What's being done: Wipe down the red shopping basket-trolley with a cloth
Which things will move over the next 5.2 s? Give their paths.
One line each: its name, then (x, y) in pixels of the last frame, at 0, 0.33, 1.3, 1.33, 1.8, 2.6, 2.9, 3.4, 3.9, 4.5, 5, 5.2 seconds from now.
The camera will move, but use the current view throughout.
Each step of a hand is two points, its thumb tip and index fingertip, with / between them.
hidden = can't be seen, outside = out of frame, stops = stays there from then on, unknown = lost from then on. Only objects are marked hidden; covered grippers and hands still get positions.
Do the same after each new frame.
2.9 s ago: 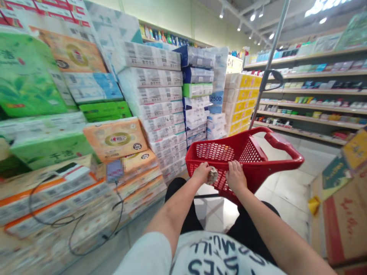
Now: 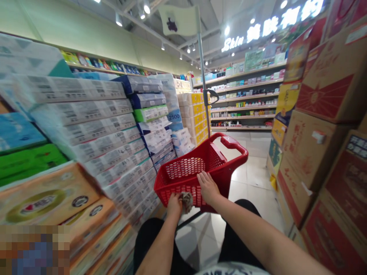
crumpled beige cloth: (186, 201) (191, 199) (198, 193) (198, 193) (203, 197) (213, 188) (215, 185) (214, 189) (201, 195) (199, 188) (192, 193) (192, 188)
left hand: (179, 200)/(182, 196) (183, 198)/(188, 193) (192, 191)/(197, 187) (192, 191)/(198, 187) (200, 191)/(203, 189) (207, 185)/(211, 185) (206, 184)/(211, 183) (207, 185)/(211, 185) (193, 189)/(199, 187) (190, 190)/(196, 186) (186, 191)/(192, 188) (183, 190)/(189, 185)

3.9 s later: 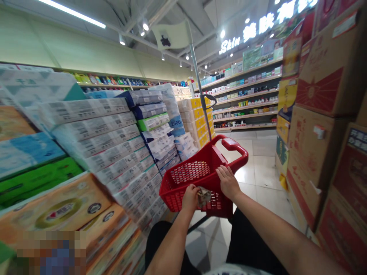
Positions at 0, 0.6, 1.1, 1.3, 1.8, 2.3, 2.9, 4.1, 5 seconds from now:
crumpled beige cloth: (204, 196) (201, 190) (195, 195) (195, 190) (193, 190) (193, 198) (192, 194) (185, 199) (178, 200)
left hand: (196, 192)/(202, 189) (193, 192)/(199, 188) (189, 194)/(195, 190) (186, 193)/(192, 188) (185, 192)/(191, 187) (185, 195)/(190, 191) (184, 193)/(189, 191) (176, 199)/(181, 196) (171, 199)/(175, 196)
right hand: (223, 178)/(215, 169) (211, 182)/(205, 174) (211, 184)/(206, 176) (211, 184)/(206, 175) (210, 184)/(205, 176) (209, 180)/(208, 182) stops

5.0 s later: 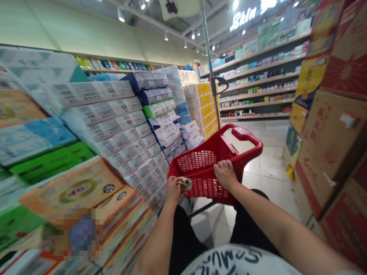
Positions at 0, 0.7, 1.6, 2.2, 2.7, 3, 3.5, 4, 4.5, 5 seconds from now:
crumpled beige cloth: (185, 184) (190, 184) (202, 182) (209, 178) (213, 181) (215, 180) (212, 179) (207, 183) (200, 181) (198, 190)
left hand: (178, 183)/(182, 181) (181, 184)/(184, 181) (195, 179)/(200, 177) (202, 177)/(207, 176) (207, 178)/(211, 177) (211, 177)/(215, 177) (207, 179)/(210, 178) (201, 179)/(205, 177) (193, 183)/(197, 181) (192, 184)/(197, 184)

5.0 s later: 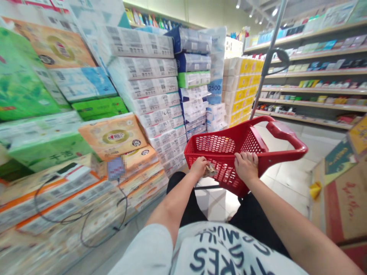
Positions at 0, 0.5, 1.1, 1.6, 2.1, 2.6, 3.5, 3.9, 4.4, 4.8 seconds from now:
crumpled beige cloth: (210, 170) (206, 158) (200, 159) (202, 164) (212, 160) (223, 164) (231, 161) (235, 159) (243, 161) (246, 159)
left hand: (206, 163)/(210, 164) (200, 157)/(204, 157) (193, 158)/(198, 157) (195, 159)/(199, 159) (204, 156)/(209, 156) (216, 158)/(222, 159) (227, 159)/(232, 160) (230, 158)/(236, 159) (239, 154)/(244, 149) (240, 162)/(235, 150)
right hand: (236, 158)/(236, 155) (236, 158)/(235, 155) (236, 158)/(234, 154) (234, 158)/(232, 153) (234, 158)/(232, 153) (234, 158)/(233, 153) (234, 159)/(233, 152) (239, 166)/(237, 155) (247, 161)/(244, 151) (251, 161)/(243, 156)

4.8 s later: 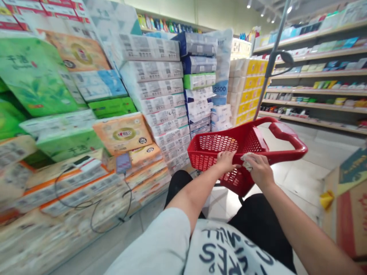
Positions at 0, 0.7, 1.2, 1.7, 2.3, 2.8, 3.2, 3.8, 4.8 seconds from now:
red shopping basket-trolley: (236, 154) (233, 153) (244, 154) (244, 150) (234, 147) (225, 150) (222, 157) (227, 154) (227, 145)
crumpled beige cloth: (247, 161) (239, 161) (245, 160) (248, 155) (243, 152) (237, 162) (233, 166) (230, 159) (241, 150)
left hand: (242, 164)/(237, 152) (230, 151)/(230, 156) (245, 153)/(243, 158) (247, 148)/(246, 153) (240, 145)/(241, 150) (225, 146)/(225, 152) (220, 154)/(219, 159) (229, 150)/(231, 151) (236, 143)/(241, 142)
right hand: (253, 164)/(244, 158) (238, 171)/(233, 160) (247, 167)/(239, 162) (250, 160)/(243, 157) (245, 157)/(238, 153) (237, 166)/(230, 160) (235, 172)/(227, 165) (232, 157)/(227, 150) (254, 141)/(249, 137)

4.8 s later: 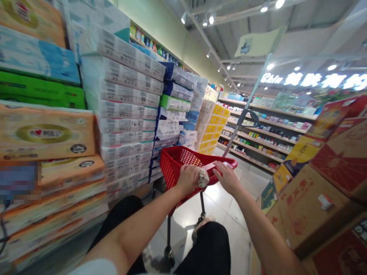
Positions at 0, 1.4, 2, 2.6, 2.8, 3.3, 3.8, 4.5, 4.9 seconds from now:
red shopping basket-trolley: (192, 172) (199, 181) (201, 181) stops
crumpled beige cloth: (203, 179) (178, 174) (187, 177) (197, 177) (195, 182) (195, 180) (194, 178) (194, 181) (196, 176)
left hand: (200, 172)/(203, 171) (178, 169)/(181, 173) (191, 173)/(183, 181) (199, 175)/(190, 180) (197, 180)/(193, 177) (196, 176)/(191, 176) stops
right hand: (214, 171)/(211, 167) (208, 168)/(208, 174) (210, 168)/(209, 173) (211, 167)/(210, 172) (211, 167)/(210, 171) (210, 166)/(209, 171) (210, 167)/(209, 172) (210, 171)/(207, 173) (208, 180)/(206, 173)

